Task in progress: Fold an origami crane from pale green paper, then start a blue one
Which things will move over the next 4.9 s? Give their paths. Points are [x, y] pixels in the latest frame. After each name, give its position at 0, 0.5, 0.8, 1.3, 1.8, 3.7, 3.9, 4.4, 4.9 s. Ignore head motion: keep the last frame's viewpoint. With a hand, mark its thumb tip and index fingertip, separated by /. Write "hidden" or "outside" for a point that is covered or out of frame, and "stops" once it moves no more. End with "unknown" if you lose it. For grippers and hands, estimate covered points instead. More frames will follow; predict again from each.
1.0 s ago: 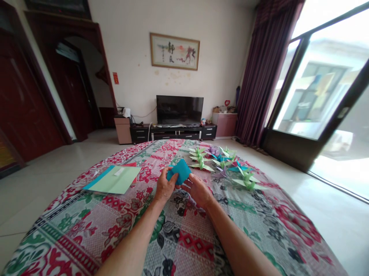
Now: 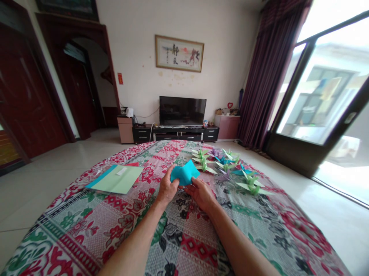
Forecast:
left hand: [179, 179]/[175, 165] [178, 178]/[174, 163] [177, 178]/[177, 164] [175, 180]/[178, 171] [178, 176]/[178, 168] [175, 170]/[176, 168] [179, 173]/[174, 165] [187, 181]/[186, 186] [181, 174]/[181, 178]
right hand: [191, 178]/[191, 179] [193, 179]/[192, 179] [193, 179]/[192, 180] [191, 182]/[190, 184] [189, 184]/[188, 186] [187, 179]/[186, 181] [190, 177]/[190, 180] [190, 176]/[190, 179] [186, 182]/[185, 179]

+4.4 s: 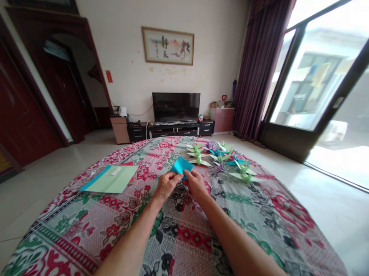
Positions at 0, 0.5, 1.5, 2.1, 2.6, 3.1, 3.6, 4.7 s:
blue origami paper: [182, 166] [177, 163] [177, 162] [177, 163] [178, 163] [179, 164] [179, 168] [176, 173]
left hand: [181, 175]/[180, 180] [175, 169]/[176, 173] [177, 175]/[177, 176] [180, 175]/[178, 174] [180, 175]/[180, 175] [177, 175]/[177, 169] [171, 172]/[169, 162] [171, 175]/[174, 172]
right hand: [184, 170]/[184, 173] [180, 177]/[179, 173] [180, 175]/[180, 176] [182, 173]/[180, 176] [182, 174]/[179, 171] [182, 174]/[180, 177] [183, 176]/[182, 177] [181, 176]/[178, 177]

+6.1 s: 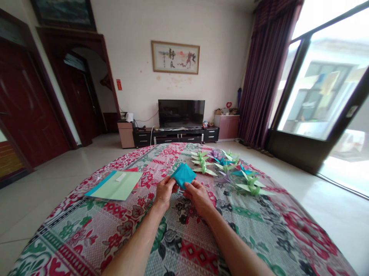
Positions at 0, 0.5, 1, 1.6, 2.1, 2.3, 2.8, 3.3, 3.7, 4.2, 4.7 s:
blue origami paper: [183, 175] [185, 173] [182, 175] [179, 175] [178, 175] [179, 174] [182, 174] [191, 170] stops
left hand: [177, 179]/[177, 182] [182, 182]/[182, 182] [182, 181]/[181, 182] [179, 180]/[177, 181] [179, 179]/[176, 182] [180, 179]/[177, 183] [182, 179]/[175, 169] [185, 181]/[181, 175] [188, 183]/[188, 181] [185, 181]/[184, 180] [184, 181]/[184, 183]
right hand: [186, 184]/[185, 184] [186, 182]/[186, 181] [187, 182]/[187, 189] [181, 188]/[182, 189] [181, 187]/[182, 189] [181, 186]/[183, 191] [186, 182]/[186, 186] [193, 178]/[193, 181] [192, 178]/[191, 181] [191, 179]/[187, 180] [190, 180]/[187, 184]

